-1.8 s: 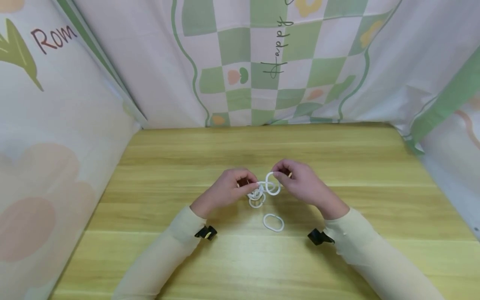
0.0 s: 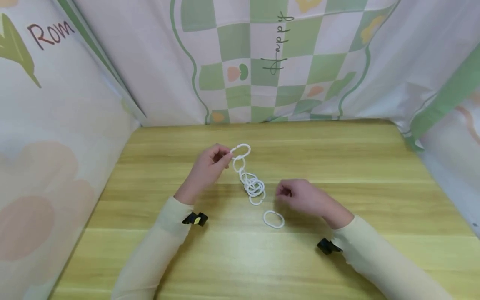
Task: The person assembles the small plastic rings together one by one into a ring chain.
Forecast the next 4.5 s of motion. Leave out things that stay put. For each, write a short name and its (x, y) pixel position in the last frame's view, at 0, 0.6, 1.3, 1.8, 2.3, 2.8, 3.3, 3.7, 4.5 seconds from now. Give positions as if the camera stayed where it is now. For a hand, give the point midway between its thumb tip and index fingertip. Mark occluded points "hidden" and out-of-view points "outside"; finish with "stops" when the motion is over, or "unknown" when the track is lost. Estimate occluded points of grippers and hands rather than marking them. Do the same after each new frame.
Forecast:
white plastic ring chain: (250, 179) (254, 184) (259, 189) stops
white plastic ring: (241, 152) (258, 170) (267, 182) (269, 186) (268, 186) (270, 184) (270, 188) (270, 189) (268, 183)
white plastic ring: (274, 219) (274, 219) (290, 223) (303, 226) (296, 228) (279, 196) (277, 186) (277, 187) (271, 174)
left hand: (243, 156) (259, 173) (268, 183) (270, 186) (269, 186) (271, 188) (272, 190) (272, 189) (270, 183)
right hand: (286, 198) (294, 223) (296, 221) (303, 222) (299, 221) (289, 188) (290, 178) (290, 178) (287, 169)

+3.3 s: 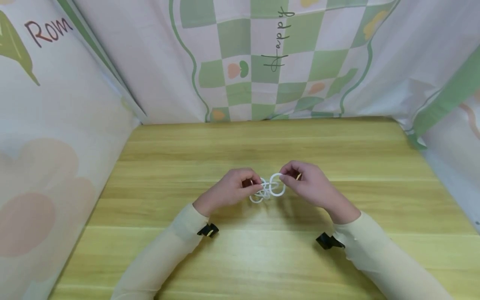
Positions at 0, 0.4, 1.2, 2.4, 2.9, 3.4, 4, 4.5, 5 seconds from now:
white plastic ring chain: (263, 189) (263, 189) (261, 188) (238, 162) (247, 173) (249, 175) (246, 172) stops
white plastic ring: (277, 185) (277, 185) (272, 173) (228, 129) (251, 168) (255, 175) (265, 184) (268, 189) (270, 194)
white plastic ring: (257, 197) (257, 197) (257, 197) (259, 194) (257, 195) (271, 207) (278, 185) stops
left hand: (272, 188) (272, 188) (270, 182) (233, 137) (252, 173) (257, 179) (268, 190) (272, 194) (274, 197)
right hand: (290, 177) (290, 177) (287, 168) (272, 189) (262, 195) (275, 202) (285, 179) stops

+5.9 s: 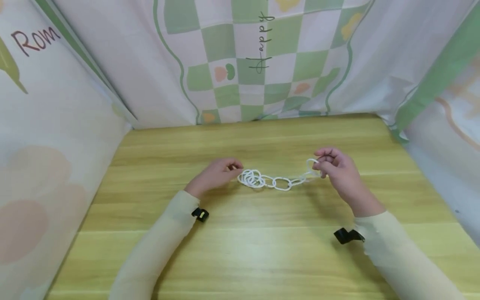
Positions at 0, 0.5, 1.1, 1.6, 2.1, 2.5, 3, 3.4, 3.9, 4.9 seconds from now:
white plastic ring chain: (271, 180) (278, 179) (268, 180) (268, 194) (269, 195) (265, 184) (261, 191) (262, 192) (261, 189) (256, 183)
white plastic ring: (313, 167) (326, 170) (320, 173) (308, 184) (309, 185) (320, 174) (306, 182) (306, 182) (322, 171) (324, 168)
left hand: (252, 172) (257, 174) (233, 180) (247, 178) (249, 183) (224, 168) (228, 176) (241, 176) (219, 179) (203, 174)
right hand: (325, 159) (336, 162) (328, 164) (320, 169) (324, 169) (331, 165) (320, 168) (317, 168) (329, 164) (334, 157)

